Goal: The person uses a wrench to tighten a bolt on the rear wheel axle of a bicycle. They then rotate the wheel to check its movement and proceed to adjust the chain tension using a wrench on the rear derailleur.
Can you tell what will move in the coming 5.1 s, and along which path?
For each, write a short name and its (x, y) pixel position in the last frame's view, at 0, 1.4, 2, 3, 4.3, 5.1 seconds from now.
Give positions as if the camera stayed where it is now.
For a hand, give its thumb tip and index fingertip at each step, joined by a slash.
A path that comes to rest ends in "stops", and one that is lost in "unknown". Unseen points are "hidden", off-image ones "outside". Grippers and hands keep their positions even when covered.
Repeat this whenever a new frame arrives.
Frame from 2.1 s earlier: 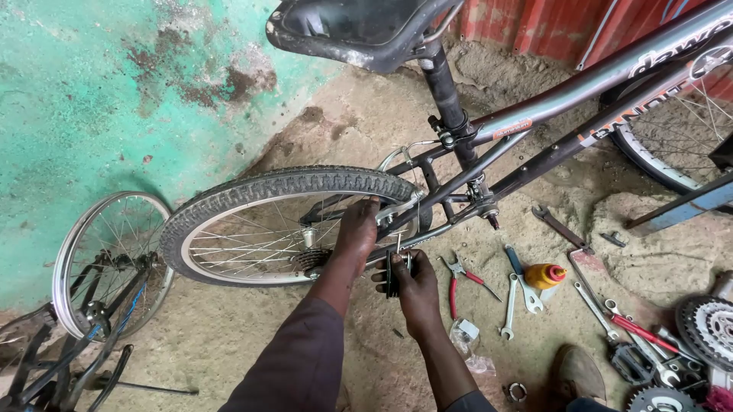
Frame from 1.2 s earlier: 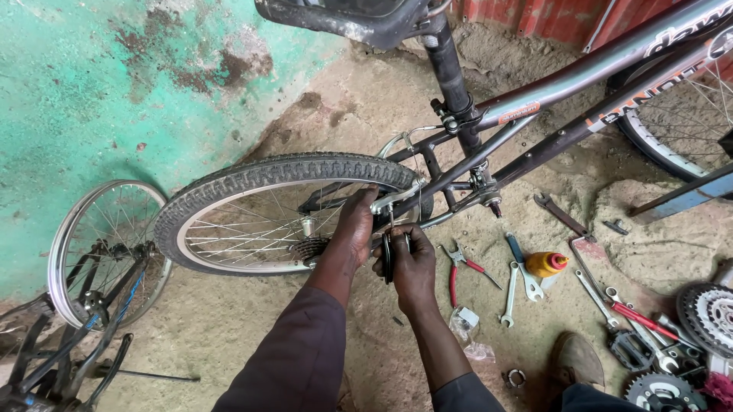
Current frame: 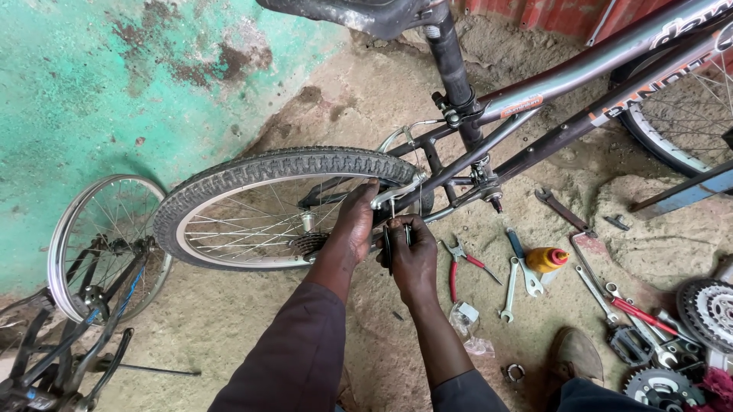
left hand: (375, 184)/(378, 184) (377, 180)/(377, 196) (377, 185)/(378, 187) (379, 180)/(377, 200) (387, 186)/(385, 194) (382, 187)/(379, 193)
right hand: (399, 221)/(393, 225) (401, 222)/(390, 229) (402, 221)/(392, 228) (391, 230)/(404, 227) (381, 240)/(392, 228) (389, 253)/(394, 232)

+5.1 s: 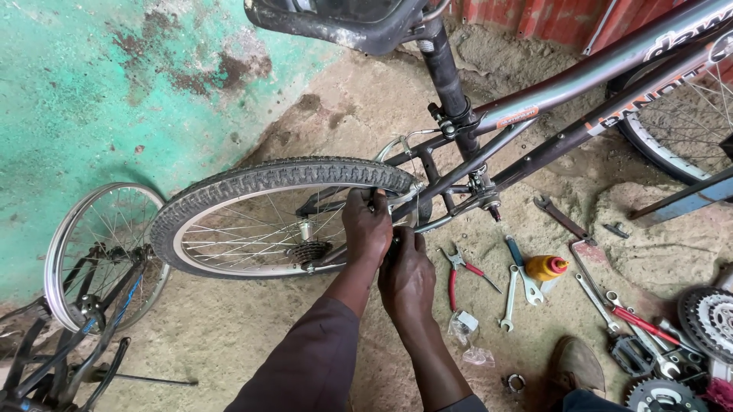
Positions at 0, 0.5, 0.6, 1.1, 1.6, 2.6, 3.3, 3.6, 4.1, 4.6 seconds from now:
right hand: (389, 258)/(394, 237) (385, 254)/(396, 231) (382, 252)/(393, 232) (380, 245)/(387, 225) (385, 249)/(395, 223) (382, 244)/(407, 222) (393, 237)/(396, 237) (392, 237)/(402, 232) (395, 238)/(400, 233) (406, 231)/(392, 234)

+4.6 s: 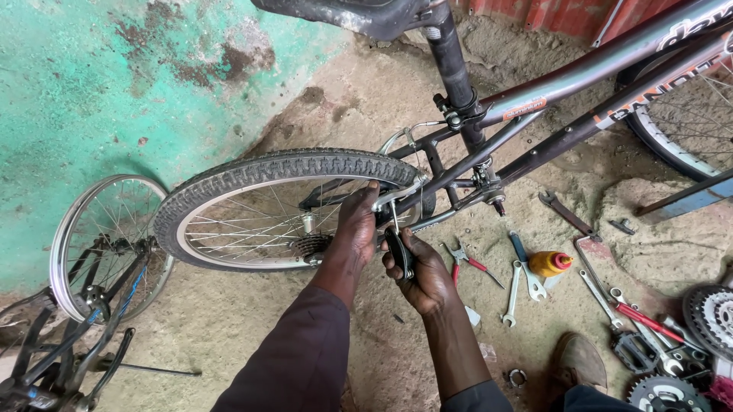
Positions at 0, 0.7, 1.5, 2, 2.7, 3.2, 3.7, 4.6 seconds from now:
left hand: (375, 183)/(376, 200) (380, 181)/(375, 197) (375, 183)/(370, 201) (381, 188)/(379, 196) (382, 187)/(389, 204) (389, 192)/(392, 212) (385, 189)/(393, 206) (381, 190)/(389, 204)
right hand: (408, 228)/(393, 231) (394, 236)/(398, 231) (393, 239)/(401, 234) (398, 232)/(399, 231) (401, 232)/(402, 232) (397, 232)/(399, 233) (389, 241)/(399, 237) (411, 228)/(389, 242)

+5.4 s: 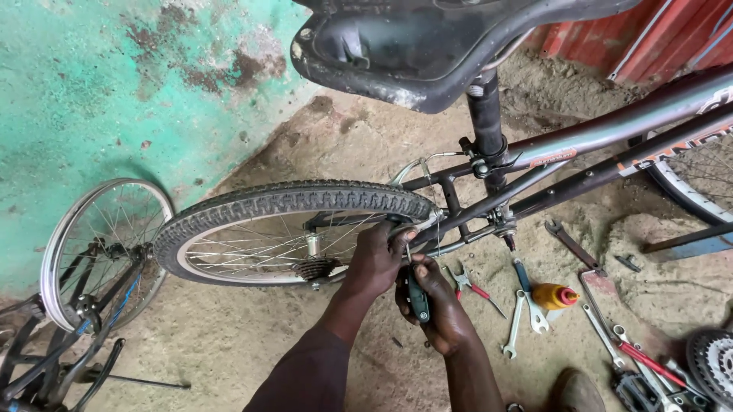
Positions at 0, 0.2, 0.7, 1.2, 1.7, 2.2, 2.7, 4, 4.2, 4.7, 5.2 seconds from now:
black folding hex key multi-tool: (417, 293) (415, 289) (412, 273) (413, 294) (413, 280) (408, 282) (403, 306) (391, 301) (404, 316) (406, 350) (448, 383)
dark grey Dawes Bandit bicycle: (493, 171) (493, 170) (491, 172) (492, 173) (495, 174) (496, 172) (489, 174) (490, 176) (490, 176) (492, 167) (508, 175)
left hand: (402, 240)/(406, 227) (405, 239)/(407, 222) (403, 220)/(397, 238) (399, 218)/(401, 236) (416, 236)/(410, 231) (411, 230)/(408, 232) (415, 232)/(408, 233) (415, 232)/(408, 234) (418, 235)/(407, 237) (422, 230)/(402, 230) (447, 246)/(411, 225)
right hand: (421, 268)/(414, 259) (407, 281)/(421, 269) (406, 275)/(424, 271) (420, 263)/(404, 274) (398, 270)/(412, 260) (392, 284)/(394, 277) (392, 276)/(393, 269) (404, 264)/(391, 271) (406, 276)/(395, 288) (405, 344)/(417, 334) (461, 222)/(461, 204)

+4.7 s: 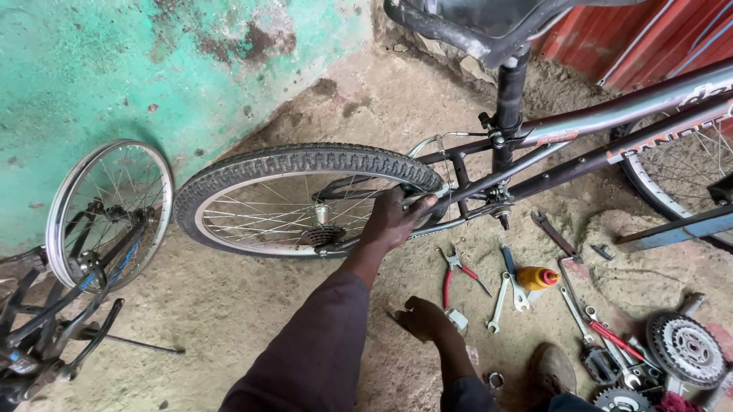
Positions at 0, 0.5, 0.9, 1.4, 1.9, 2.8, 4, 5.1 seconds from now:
black folding hex key multi-tool: (403, 319) (445, 343) stops
dark grey Dawes Bandit bicycle: (503, 152) (519, 159) (504, 156) stops
left hand: (434, 204)/(413, 205) (458, 217)/(423, 200) (414, 230)/(386, 189) (421, 225)/(403, 189) (422, 225)/(406, 190) (424, 226)/(407, 189) (414, 216)/(413, 215) (438, 208)/(437, 200)
right hand: (399, 317)/(409, 310) (476, 193)/(477, 178) (465, 222)/(452, 190) (447, 211)/(452, 192) (443, 200)/(453, 186) (442, 204)/(456, 191) (465, 208)/(464, 191) (460, 200)/(453, 193)

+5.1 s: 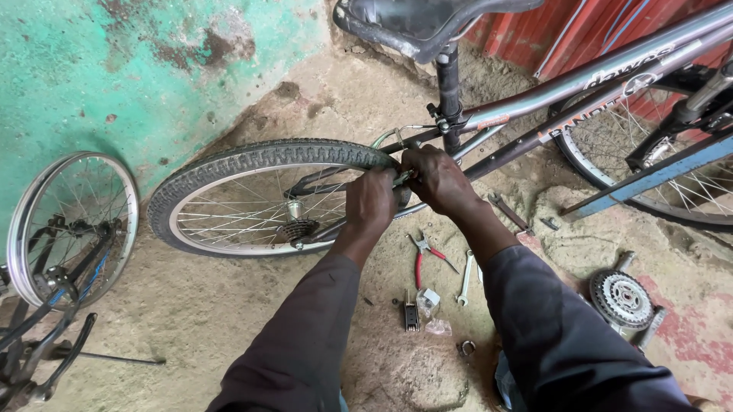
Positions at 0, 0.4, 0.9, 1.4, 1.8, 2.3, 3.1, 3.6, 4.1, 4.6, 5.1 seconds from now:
dark grey Dawes Bandit bicycle: (451, 136) (451, 135) (455, 137) (454, 141) (454, 140) (447, 144) (453, 145) (454, 144) (446, 140) (435, 146) (446, 142)
left hand: (392, 190)/(390, 182) (393, 186)/(391, 179) (397, 189)/(397, 186) (384, 196)/(389, 193) (382, 191)/(392, 188) (384, 192)/(387, 191) (392, 199)/(392, 184) (388, 184)/(398, 186) (372, 162)/(371, 157) (232, 188)/(202, 159) (258, 187)/(223, 157)
right hand: (410, 179)/(403, 173) (408, 182)/(405, 173) (414, 186)/(409, 173) (408, 185)/(404, 175) (408, 198)/(415, 190) (398, 191)/(399, 185) (403, 194)/(399, 194) (399, 200)/(396, 194) (420, 182)/(418, 184) (462, 160)/(475, 159) (458, 156)/(477, 149)

